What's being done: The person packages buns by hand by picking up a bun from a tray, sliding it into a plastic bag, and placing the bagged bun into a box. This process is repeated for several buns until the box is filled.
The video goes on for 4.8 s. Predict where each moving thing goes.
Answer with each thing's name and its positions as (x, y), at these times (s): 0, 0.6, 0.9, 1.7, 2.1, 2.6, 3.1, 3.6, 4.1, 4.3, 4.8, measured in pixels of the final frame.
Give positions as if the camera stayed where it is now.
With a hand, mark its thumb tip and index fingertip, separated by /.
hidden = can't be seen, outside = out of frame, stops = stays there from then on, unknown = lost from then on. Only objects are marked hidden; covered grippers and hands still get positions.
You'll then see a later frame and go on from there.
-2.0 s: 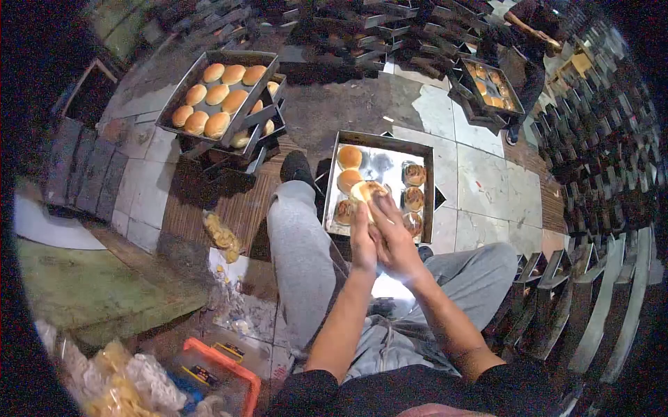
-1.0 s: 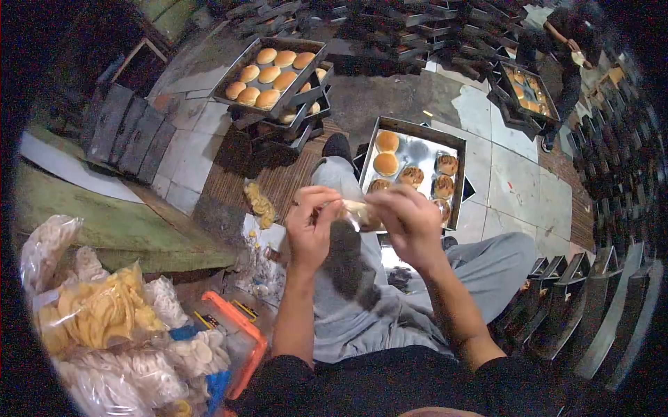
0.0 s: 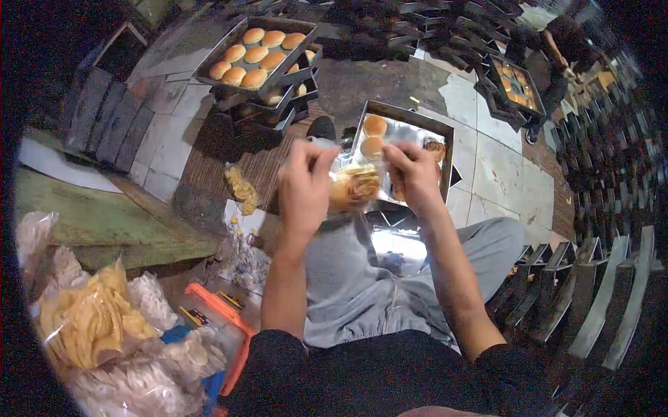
round bun in clear bag: (355, 188) (348, 196) (331, 210) (405, 135) stops
round golden bun: (375, 126) (375, 126) (375, 126) (375, 126) (375, 126) (375, 126) (375, 126) (375, 126) (375, 126) (372, 124) (392, 135)
clear printed plastic bag: hidden hidden hidden hidden hidden (403, 238) (412, 228) (408, 204) (305, 109) (312, 107) (324, 109)
left hand: (338, 155)/(324, 160) (329, 162)/(318, 168) (329, 215)/(325, 217) (395, 205)/(390, 189) (396, 243)/(390, 234) (399, 242)/(391, 235) (399, 222)/(399, 217) (407, 222)/(423, 207) (302, 111)/(310, 109) (294, 109)/(310, 103) (313, 107)/(328, 109)
right hand: (389, 147)/(385, 154) (379, 156)/(379, 163) (360, 199)/(356, 210) (416, 189)/(415, 187) (395, 256)/(395, 246) (398, 262)/(398, 246) (429, 250)/(428, 227) (400, 247)/(406, 202) (363, 151)/(360, 143) (375, 120)/(381, 117) (401, 127)/(398, 131)

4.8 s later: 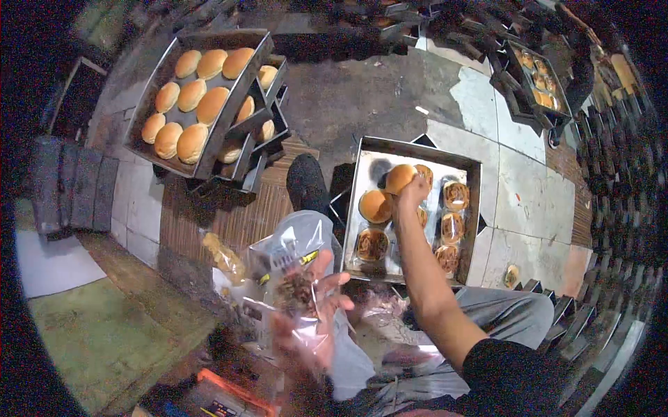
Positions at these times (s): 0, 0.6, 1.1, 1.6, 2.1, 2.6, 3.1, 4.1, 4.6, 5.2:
round golden bun: (401, 179) (417, 366) (417, 320) (374, 308) (380, 407) outside outside (389, 212) (385, 175) (385, 175)
clear printed plastic bag: (292, 287) (331, 285) (416, 322) (378, 337) (380, 408) outside outside (389, 212) (385, 175) (385, 175)
left hand: (270, 316)/(301, 260) (293, 307)/(324, 271) (379, 342)/(406, 303) (349, 335)/(384, 298) outside/(375, 399) outside outside (409, 337)/(402, 334) (409, 353)/(407, 338) (427, 385)/(429, 373)
right hand: (412, 170)/(409, 173) (419, 394)/(420, 357) (410, 377)/(413, 365) (410, 403)/(409, 394) outside outside (409, 400)/(409, 393) (409, 212)/(400, 216) (406, 372)/(409, 365) (451, 389)/(460, 383)

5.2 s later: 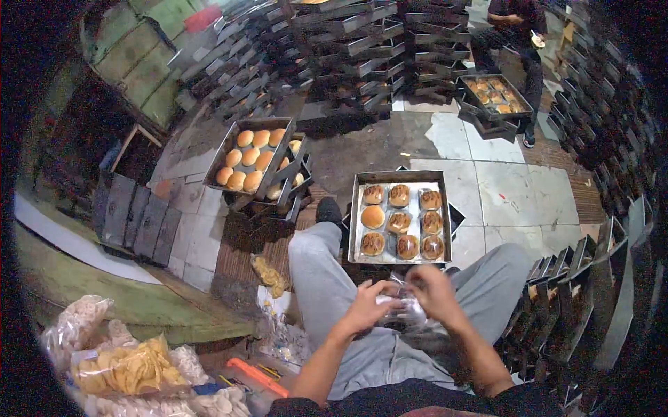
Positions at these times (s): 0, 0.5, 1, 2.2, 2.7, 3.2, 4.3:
round golden bun: (373, 217) (373, 217) (373, 217) (348, 248) (348, 226) (333, 248) (298, 276)
clear printed plastic bag: (401, 292) (386, 265) (297, 207) (328, 221) (339, 225) (334, 251) (299, 277)
left hand: (395, 299)/(395, 289) (394, 278)/(403, 262) (294, 207)/(290, 208) (303, 217)/(332, 208) (337, 230)/(354, 222) (310, 253)/(336, 240) (283, 278)/(280, 287)
right hand: (409, 291)/(411, 280) (393, 301)/(396, 266) (338, 242)/(334, 228) (361, 274)/(350, 250) (351, 261)/(352, 249) (364, 267)/(362, 256) (331, 254)/(334, 264)

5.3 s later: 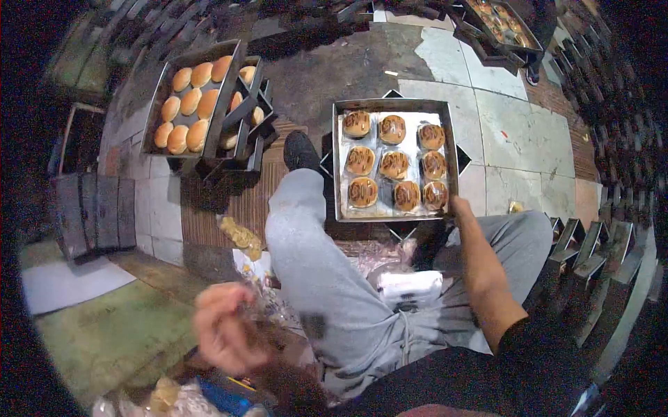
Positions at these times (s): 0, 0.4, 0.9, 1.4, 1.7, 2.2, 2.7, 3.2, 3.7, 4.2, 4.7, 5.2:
round bun in clear bag: (392, 129) (390, 129) outside hidden hidden hidden hidden hidden hidden hidden hidden hidden
round golden bun: (357, 124) (356, 123) outside hidden hidden hidden hidden hidden hidden hidden hidden hidden
round golden bun: (360, 161) (371, 210) (526, 45) hidden hidden hidden hidden hidden hidden hidden hidden hidden
square metal tray: (395, 162) (387, 160) (438, 54) hidden hidden hidden hidden hidden hidden hidden hidden hidden
round golden bun: hidden hidden (352, 169) (352, 169) (352, 169) (352, 169) (352, 169) (352, 169) (352, 169) (352, 169) (349, 165) (378, 245)
clear printed plastic bag: (357, 124) (356, 123) outside hidden hidden hidden hidden hidden hidden hidden hidden hidden
clear printed plastic bag: (360, 161) (371, 210) (526, 45) hidden hidden hidden hidden hidden hidden hidden hidden hidden
clear printed plastic bag: hidden hidden hidden hidden hidden hidden hidden hidden (415, 286) (322, 200) (264, 181) (306, 184)
right hand: (448, 195)/(452, 199) (438, 204)/(439, 207) (521, 200)/(520, 209) unknown

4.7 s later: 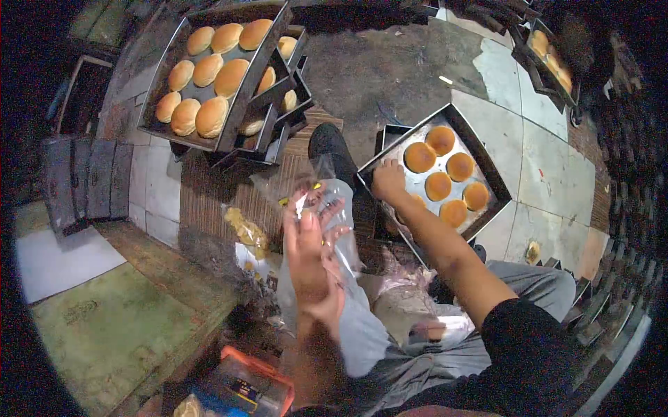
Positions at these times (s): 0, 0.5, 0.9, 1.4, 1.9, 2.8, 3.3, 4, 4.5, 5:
round golden bun: (387, 177) (439, 310) (423, 295) (430, 248) (371, 315) (343, 301) (403, 265) (392, 179) stops
clear printed plastic bag: (310, 214) (353, 194) (380, 212) (424, 229) (369, 285) (346, 284) (401, 261) (392, 179) stops
clear printed plastic bag: hidden hidden hidden hidden hidden hidden hidden hidden (475, 358) (331, 255)
left hand: (297, 217)/(304, 189) (340, 247)/(362, 223) (384, 329)/(431, 286) (404, 285)/(427, 251) (362, 373)/(350, 357) (325, 398)/(319, 397) (418, 340)/(422, 326) (428, 355)/(426, 347) (467, 368)/(490, 359) (339, 261)/(321, 231)
right hand: (378, 181)/(381, 169) (462, 348)/(462, 305) (442, 364)/(444, 360) (428, 345)/(428, 335) (422, 372)/(422, 366) (392, 326)/(388, 324) (434, 283)/(413, 274) (440, 362)/(434, 350) (456, 380)/(475, 354) (411, 285)/(411, 272)

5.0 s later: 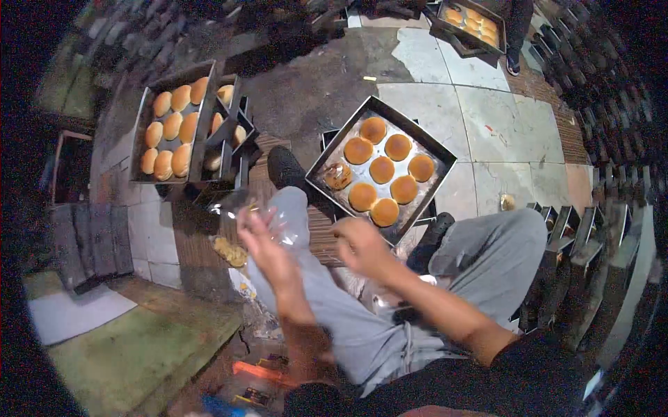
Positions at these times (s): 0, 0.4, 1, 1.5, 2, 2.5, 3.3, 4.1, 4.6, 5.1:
round golden bun: (382, 170) (378, 171) (370, 268) (338, 224) (328, 283) (329, 291) (337, 256) (379, 170) stops
clear printed plastic bag: (256, 219) (281, 224) (325, 207) (344, 217) (332, 267) (334, 276) (337, 253) (379, 170) stops
clear printed plastic bag: hidden hidden hidden hidden hidden hidden hidden hidden (410, 307) (420, 254)
left hand: (255, 216)/(250, 207) (247, 208)/(261, 195) (295, 231)/(309, 211) (309, 255)/(333, 227) (316, 323)/(329, 313) (291, 334)/(290, 336) (343, 301)/(321, 285) (389, 300)/(381, 291) (401, 302)/(395, 293) (430, 274)/(390, 237)
right hand: (343, 243)/(338, 231) (372, 166)/(382, 157) (382, 310)/(376, 263) (356, 317)/(354, 303) (352, 309)/(346, 299) (364, 300)/(364, 301) (348, 249)/(336, 258) (400, 306)/(396, 295) (431, 310)/(438, 299) (408, 298)/(427, 236)

